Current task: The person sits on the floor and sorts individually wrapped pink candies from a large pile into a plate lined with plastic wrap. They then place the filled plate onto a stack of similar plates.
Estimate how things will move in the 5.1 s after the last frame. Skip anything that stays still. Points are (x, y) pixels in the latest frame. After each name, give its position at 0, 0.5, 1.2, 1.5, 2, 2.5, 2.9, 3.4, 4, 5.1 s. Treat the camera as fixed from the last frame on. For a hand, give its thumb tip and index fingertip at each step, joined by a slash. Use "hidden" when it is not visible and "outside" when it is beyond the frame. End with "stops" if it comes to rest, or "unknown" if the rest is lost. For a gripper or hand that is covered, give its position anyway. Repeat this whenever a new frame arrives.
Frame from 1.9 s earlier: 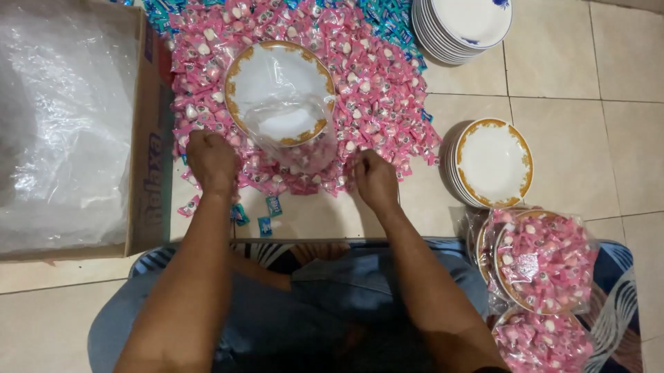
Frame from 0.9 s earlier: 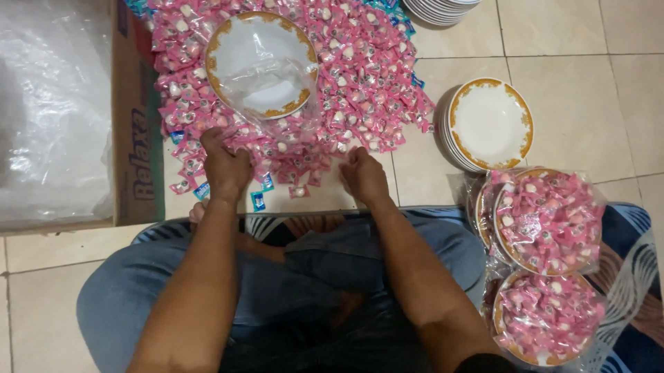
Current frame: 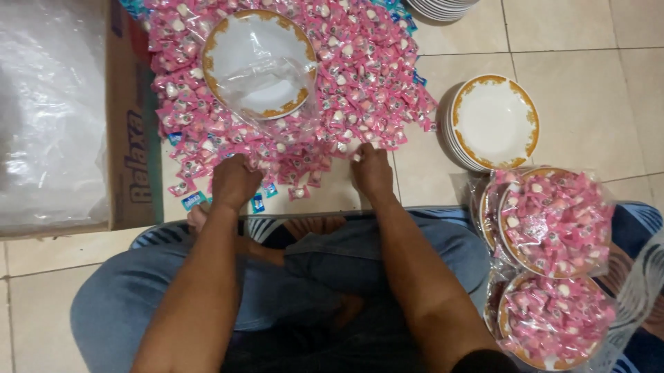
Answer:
handful of pink wrapped candies: (358, 155) (331, 153) (266, 85) (266, 85) (266, 85) (266, 85) (266, 85) (266, 85) hidden hidden
handful of pink wrapped candies: hidden hidden hidden hidden (343, 148) (360, 155) (330, 162) (356, 160) (284, 95) hidden
left hand: (257, 174)/(251, 168) (246, 115)/(255, 116) (239, 149)/(238, 157) (260, 178)/(256, 166) (253, 168)/(259, 159) (269, 168)/(269, 157) (254, 164)/(256, 162) (272, 180)/(268, 167) (240, 54)/(244, 62) (252, 180)/(259, 168)
right hand: (354, 162)/(361, 153) (331, 144)/(325, 128) (330, 166)/(326, 161) (326, 181)/(327, 175) (347, 155)/(344, 140) (350, 158)/(352, 160) (330, 168)/(331, 160) (348, 164)/(343, 153) (288, 79)/(303, 67) (383, 153)/(381, 143)

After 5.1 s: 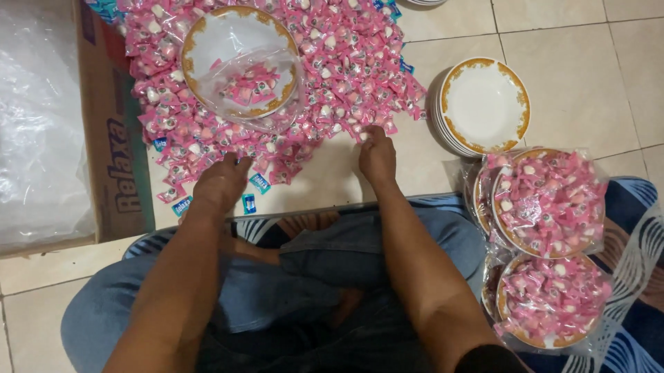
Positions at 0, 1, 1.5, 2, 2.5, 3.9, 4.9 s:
handful of pink wrapped candies: hidden (318, 155) (320, 150) (296, 163) (317, 165) hidden hidden
handful of pink wrapped candies: hidden hidden hidden (229, 162) (250, 168) hidden hidden
handful of pink wrapped candies: hidden hidden hidden hidden hidden (330, 147) (311, 150)
left hand: (240, 178)/(247, 164) (225, 168)/(218, 161) (218, 155)/(220, 157) (234, 170)/(225, 160) (249, 154)/(261, 155) (277, 177)/(290, 172) (227, 157)/(215, 152)
right hand: (371, 142)/(369, 132) (322, 154)/(317, 151) (326, 160)/(324, 156) (298, 172)/(291, 163) (315, 147)/(308, 149) (327, 151)/(329, 147) (319, 152)/(310, 142)

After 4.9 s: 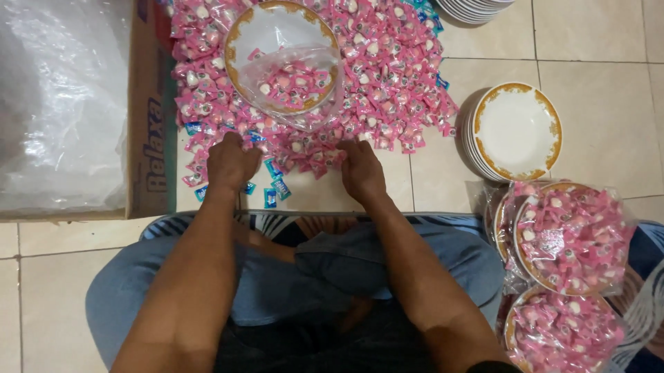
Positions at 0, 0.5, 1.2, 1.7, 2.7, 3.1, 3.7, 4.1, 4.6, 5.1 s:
handful of pink wrapped candies: (340, 155) (350, 166) (317, 89) hidden hidden hidden hidden hidden hidden hidden
handful of pink wrapped candies: hidden hidden hidden hidden hidden (348, 168) (331, 168) (329, 153) (325, 131) (321, 105)
left hand: (255, 152)/(243, 145) (282, 158)/(270, 153) (275, 55)/(264, 60) (259, 148)/(259, 152) (280, 166)/(281, 150) (272, 163)/(276, 155) (297, 170)/(301, 155) (282, 150)/(281, 152) (283, 160)/(293, 153) (283, 74)/(282, 75)
right hand: (348, 158)/(340, 147) (353, 152)/(345, 153) (325, 66)/(320, 74) (353, 149)/(348, 141) (322, 187)/(322, 182) (347, 170)/(347, 165) (339, 181)/(338, 176) (333, 164)/(321, 142) (332, 163)/(330, 155) (323, 95)/(325, 91)

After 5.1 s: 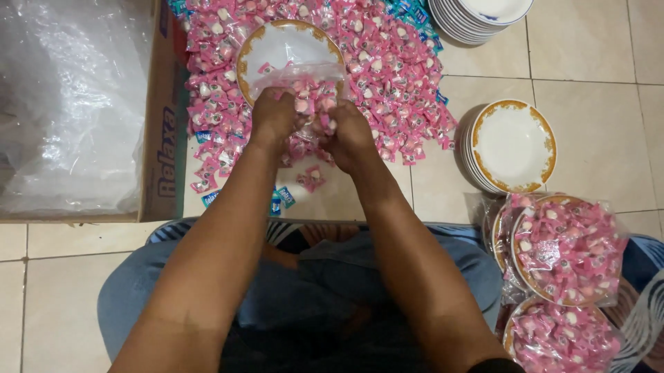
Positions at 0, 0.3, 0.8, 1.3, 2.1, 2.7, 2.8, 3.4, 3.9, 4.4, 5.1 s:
handful of pink wrapped candies: (326, 120) (310, 88) hidden hidden hidden hidden hidden hidden hidden hidden hidden
handful of pink wrapped candies: hidden hidden (377, 160) (316, 174) (369, 161) (351, 175) (349, 174) (327, 139) hidden hidden hidden
left hand: (290, 91)/(289, 91) (262, 63)/(251, 59) (309, 191)/(308, 179) (266, 167)/(272, 158) (258, 163)/(242, 156) (255, 166)/(254, 165) (256, 161)/(253, 163) (278, 107)/(280, 106) (274, 63)/(271, 73) (224, 152)/(221, 157) (266, 168)/(261, 160)
right hand: (329, 111)/(330, 107) (327, 63)/(310, 72) (384, 154)/(376, 151) (332, 196)/(324, 192) (371, 169)/(375, 155) (356, 171)/(355, 164) (348, 178)/(351, 168) (332, 134)/(327, 117) (356, 110)/(345, 104) (376, 174)/(381, 166) (364, 173)/(362, 162)

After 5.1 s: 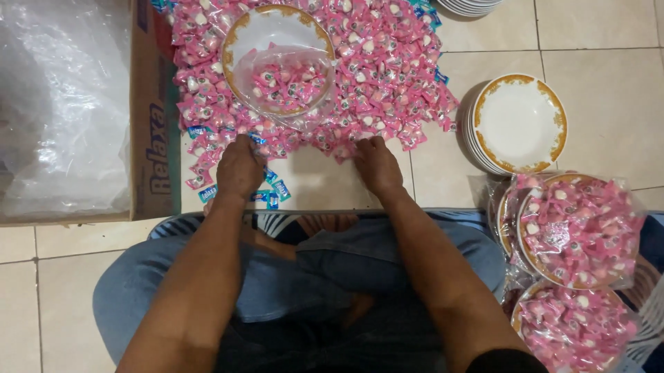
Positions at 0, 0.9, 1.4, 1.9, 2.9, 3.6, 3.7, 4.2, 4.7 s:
handful of pink wrapped candies: hidden hidden (372, 157) (320, 120) hidden hidden hidden hidden hidden
left hand: (257, 157)/(252, 150) (205, 125)/(207, 130) (257, 176)/(249, 179) (285, 84)/(288, 86) (273, 154)/(268, 150) (253, 146)/(245, 147) (226, 141)/(217, 143) (258, 161)/(247, 157) (216, 132)/(212, 127)
right hand: (360, 158)/(358, 147) (360, 155)/(361, 148) (381, 136)/(366, 142) (322, 108)/(321, 103) (345, 180)/(342, 175) (370, 153)/(375, 146) (374, 152)/(378, 149) (442, 130)/(440, 141) (384, 159)/(392, 152)

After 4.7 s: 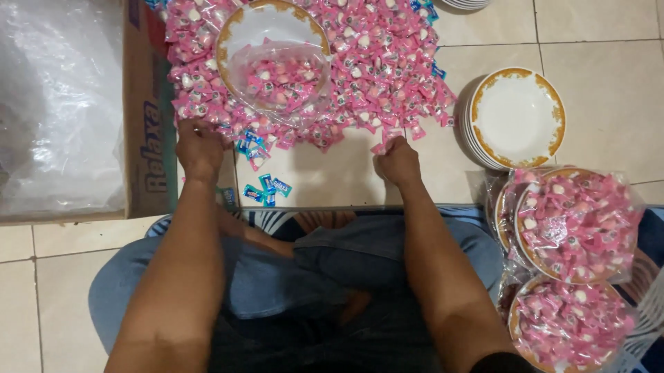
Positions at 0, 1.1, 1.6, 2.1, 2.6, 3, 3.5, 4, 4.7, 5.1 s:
handful of pink wrapped candies: (382, 148) (329, 130) hidden hidden hidden hidden hidden hidden hidden hidden
left hand: (213, 131)/(209, 126) (257, 86)/(269, 93) (242, 58)/(262, 68) (257, 155)/(255, 154) (220, 143)/(203, 128) (247, 150)/(245, 146) (221, 143)/(215, 142) (242, 164)/(231, 159) (235, 152)/(230, 150) (257, 175)/(249, 168)
right hand: (382, 156)/(390, 149) (356, 98)/(324, 108) (368, 69)/(348, 70) (382, 148)/(384, 134) (364, 154)/(358, 142) (368, 152)/(361, 147) (338, 164)/(322, 144) (338, 167)/(334, 157) (346, 168)/(346, 163) (362, 147)/(361, 126)

